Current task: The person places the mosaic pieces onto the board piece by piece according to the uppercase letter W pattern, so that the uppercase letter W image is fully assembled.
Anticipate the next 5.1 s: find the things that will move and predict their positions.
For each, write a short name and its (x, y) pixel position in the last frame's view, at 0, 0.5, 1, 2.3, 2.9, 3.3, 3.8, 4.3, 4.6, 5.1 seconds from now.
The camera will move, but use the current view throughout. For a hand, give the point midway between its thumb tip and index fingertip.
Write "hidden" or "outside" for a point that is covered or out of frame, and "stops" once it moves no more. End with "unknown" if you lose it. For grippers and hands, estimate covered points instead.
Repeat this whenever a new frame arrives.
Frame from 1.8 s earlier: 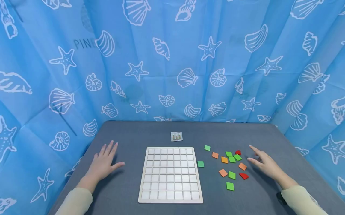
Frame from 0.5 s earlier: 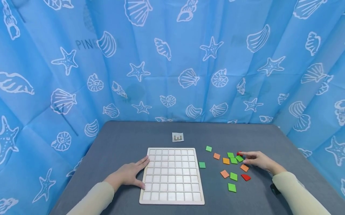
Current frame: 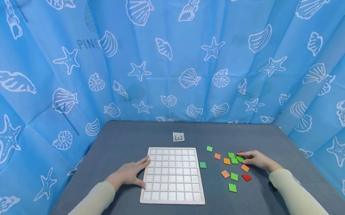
lime green square tile: (240, 159) (241, 160) (244, 160) (217, 143) (204, 144) (198, 147) (189, 150) (179, 154) (172, 160) (167, 164)
right hand: (244, 159) (245, 161) (248, 160) (219, 142) (207, 144) (201, 146) (193, 150) (184, 154) (177, 159) (171, 163)

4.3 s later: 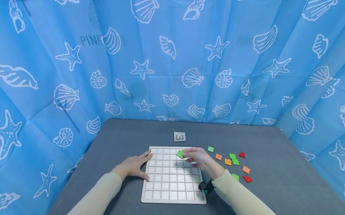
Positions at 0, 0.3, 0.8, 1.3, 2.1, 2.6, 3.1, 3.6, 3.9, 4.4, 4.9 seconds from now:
lime green square tile: (180, 154) (173, 160) (168, 164) (161, 162) stops
right hand: (185, 154) (179, 159) (173, 163) (165, 160) (165, 161) (164, 161) (169, 161) (186, 156) (197, 150) (213, 155) (227, 166)

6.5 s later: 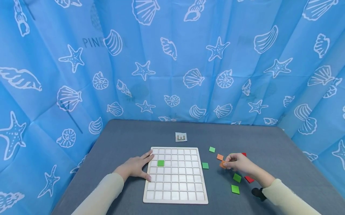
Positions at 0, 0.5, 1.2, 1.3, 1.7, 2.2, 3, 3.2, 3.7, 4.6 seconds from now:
salmon orange square tile: (223, 164) (214, 157) (196, 157) (195, 157) (187, 159) (181, 162) (172, 166) (168, 167) (163, 169) (161, 170)
right hand: (228, 166) (217, 157) (201, 156) (199, 156) (193, 158) (185, 160) (175, 165) (173, 165) (167, 166) (165, 168)

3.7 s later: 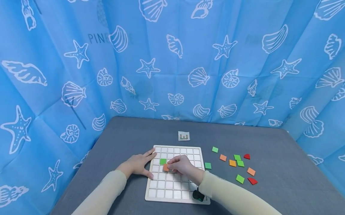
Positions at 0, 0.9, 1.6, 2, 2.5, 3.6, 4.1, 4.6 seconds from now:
right hand: (170, 165) (167, 166) (169, 167) (171, 166) (187, 163) (212, 162) (211, 166) (211, 167)

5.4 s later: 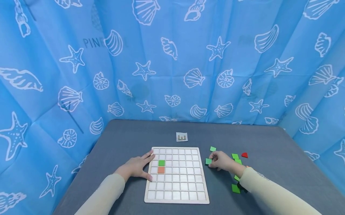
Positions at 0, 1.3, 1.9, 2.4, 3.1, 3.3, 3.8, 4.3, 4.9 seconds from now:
teal green square tile: (208, 161) (193, 159) (182, 167) (174, 173) (165, 176) (164, 176) (162, 177) stops
right hand: (213, 164) (198, 159) (187, 166) (178, 172) (169, 174) (168, 174) (165, 174) (166, 175) (169, 173)

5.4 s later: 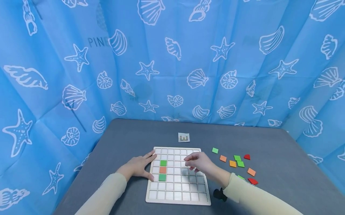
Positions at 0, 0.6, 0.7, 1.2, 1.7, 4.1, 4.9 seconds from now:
right hand: (188, 162) (207, 153) (209, 152) (219, 148) (229, 145) unknown

